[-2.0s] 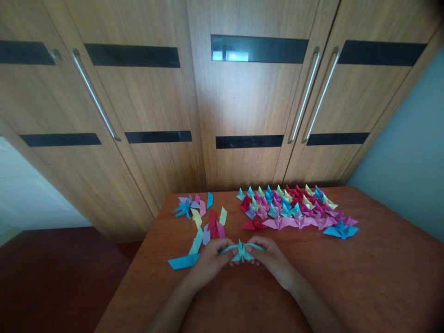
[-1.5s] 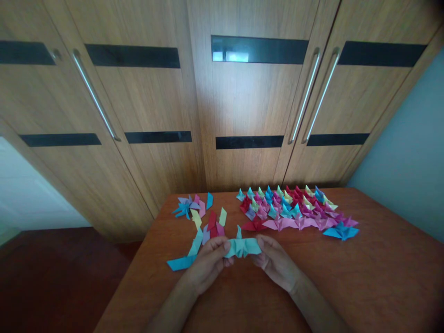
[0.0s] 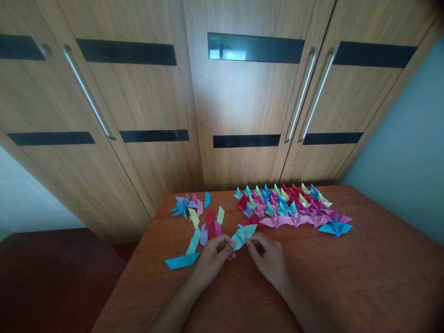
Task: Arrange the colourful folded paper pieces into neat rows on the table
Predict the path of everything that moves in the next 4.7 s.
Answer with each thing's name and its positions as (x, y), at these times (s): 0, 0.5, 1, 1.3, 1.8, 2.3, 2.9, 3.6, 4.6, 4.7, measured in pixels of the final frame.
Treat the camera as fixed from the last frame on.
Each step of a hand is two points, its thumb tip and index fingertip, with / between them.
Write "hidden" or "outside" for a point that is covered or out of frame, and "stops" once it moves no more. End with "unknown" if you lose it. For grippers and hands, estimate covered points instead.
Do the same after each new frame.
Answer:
mint green paper crane: (243, 236) (307, 222) (311, 228) stops
blue paper crane: (180, 209) (180, 209) (180, 209) (180, 209) (180, 209) (180, 209) (180, 209) (184, 206) (240, 239) (238, 237)
left hand: (236, 243)/(235, 253) (244, 252)/(243, 260) (243, 253)/(244, 260) (243, 254)/(243, 259) (242, 253)/(243, 259) (242, 254)/(243, 259) (220, 233)/(223, 238) (186, 210)/(179, 216) (225, 236)/(233, 238) (225, 236)/(233, 236)
right hand: (248, 241)/(248, 245) (312, 230)/(313, 229) (316, 235)/(319, 235) (317, 235)/(319, 235) (317, 234)/(319, 234) (313, 233)/(315, 231) (242, 242)/(241, 247) (243, 240)/(242, 247) (251, 230)/(243, 233) (243, 238)/(240, 236)

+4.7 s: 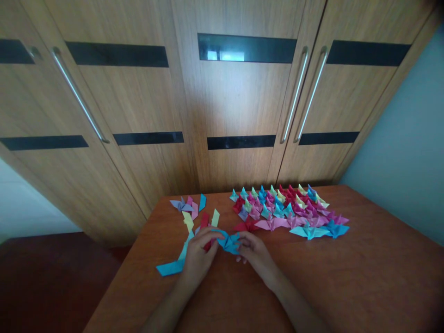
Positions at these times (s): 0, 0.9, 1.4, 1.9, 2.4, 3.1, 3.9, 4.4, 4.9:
blue paper crane: (230, 242) (231, 247) (232, 256) (235, 251) (232, 243) (233, 234) (271, 228) (283, 232) (283, 233)
left hand: (218, 241)/(226, 240) (226, 251)/(229, 254) (229, 254)/(229, 262) (226, 250)/(227, 254) (219, 241)/(217, 254) (228, 239)/(222, 253) (234, 247)/(233, 260) stops
right hand: (236, 243)/(234, 240) (237, 246)/(236, 242) (237, 255)/(236, 260) (252, 244)/(249, 247) (257, 236)/(259, 249) (240, 242)/(242, 245) (279, 236)/(281, 237) (290, 240)/(294, 241) (290, 240)/(294, 243)

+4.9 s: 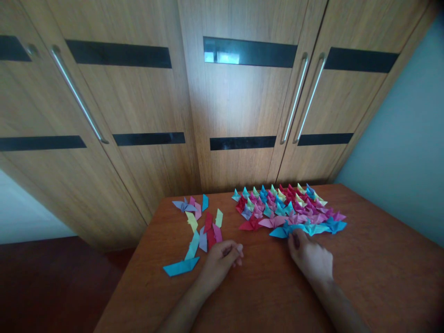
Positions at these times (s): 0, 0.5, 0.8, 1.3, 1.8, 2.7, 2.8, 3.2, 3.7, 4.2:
lavender paper crane: (182, 205) (182, 205) (182, 205) (182, 205) (185, 206) (243, 256) (244, 259) (240, 242) (238, 245) (238, 253)
left hand: (241, 246)/(242, 258) (242, 245)/(243, 258) (241, 245)/(243, 258) (191, 215)/(192, 214) (185, 207)/(184, 207) (240, 250)/(242, 253) (242, 254)/(244, 254) (236, 246)/(236, 246) (233, 249)/(234, 251) (236, 249)/(236, 260)
right hand: (292, 237)/(296, 239) (292, 238)/(295, 241) (291, 237)/(296, 240) (238, 245)/(241, 252) (236, 248)/(237, 254) (250, 233)/(243, 238) (244, 240)/(241, 240) (246, 234)/(249, 234) (242, 243)/(241, 248) (241, 251)/(240, 257)

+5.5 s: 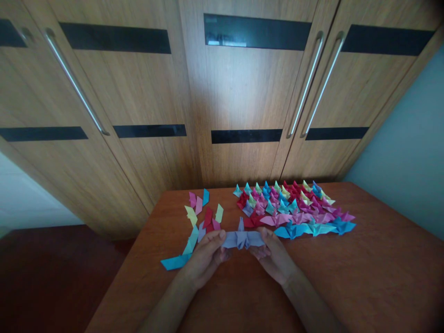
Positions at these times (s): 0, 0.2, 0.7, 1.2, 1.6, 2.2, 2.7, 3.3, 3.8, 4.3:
lavender paper crane: (242, 239) (239, 236) (238, 240) (241, 248) (241, 238) (236, 229) (245, 233) (265, 233) stops
left hand: (226, 232)/(222, 250) (225, 231)/(222, 245) (234, 242)/(235, 248) (231, 251)/(234, 255) (224, 240)/(223, 252) (231, 233)/(232, 245) stops
right hand: (260, 229)/(264, 245) (261, 227)/(264, 243) (246, 241)/(243, 245) (255, 245)/(250, 250) (264, 231)/(265, 249) (247, 236)/(249, 241) (253, 239)/(255, 247) (271, 239)/(272, 242) stops

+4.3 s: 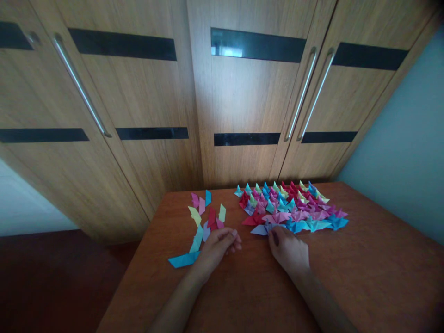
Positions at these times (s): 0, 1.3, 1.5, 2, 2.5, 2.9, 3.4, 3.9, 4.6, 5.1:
flat blue folded paper: (184, 260) (184, 260) (197, 262) (192, 267) (214, 272) (268, 255) (281, 250) (277, 247) (274, 244) (277, 243)
left hand: (237, 230)/(241, 243) (199, 246)/(203, 240) (193, 267)/(198, 252) (186, 272)/(186, 262) (206, 275)/(208, 270) (257, 255)/(260, 251) (279, 280)/(281, 258) (290, 284)/(278, 254) (287, 282)/(276, 251) (291, 284)/(284, 251)
right hand: (274, 233)/(275, 236) (241, 257)/(244, 265) (242, 258)/(244, 265) (244, 258)/(245, 266) (246, 256)/(243, 262) (268, 251)/(267, 248) (288, 246)/(285, 240) (287, 249)/(281, 247) (284, 245)/(279, 242) (291, 246)/(286, 243)

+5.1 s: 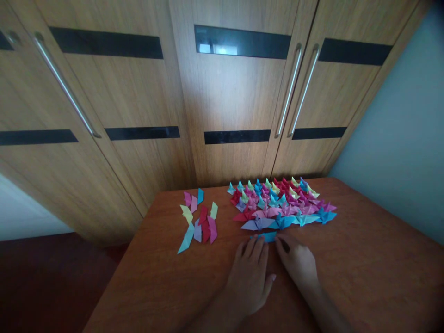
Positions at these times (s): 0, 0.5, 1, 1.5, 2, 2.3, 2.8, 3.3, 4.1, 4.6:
flat mint green folded paper: (186, 239) (186, 239) (186, 239) (186, 239) (186, 239) (190, 236) (186, 237) (206, 238) (260, 271) (294, 240)
left hand: (277, 277)/(271, 245) (294, 283)/(282, 249) (293, 286)/(282, 253) (288, 280)/(280, 251) (262, 265)/(261, 242) (196, 239)/(193, 228) (185, 240)/(187, 236) (209, 237)/(206, 239) (260, 268)/(258, 273) (251, 267)/(252, 271)
right hand: (280, 241)/(276, 238) (285, 247)/(281, 248) (285, 247)/(281, 248) (284, 247)/(281, 247) (284, 247)/(281, 248) (284, 248)/(281, 247) (284, 248)/(280, 248) (273, 248)/(270, 251) (264, 264)/(265, 276) (302, 234)/(308, 248)

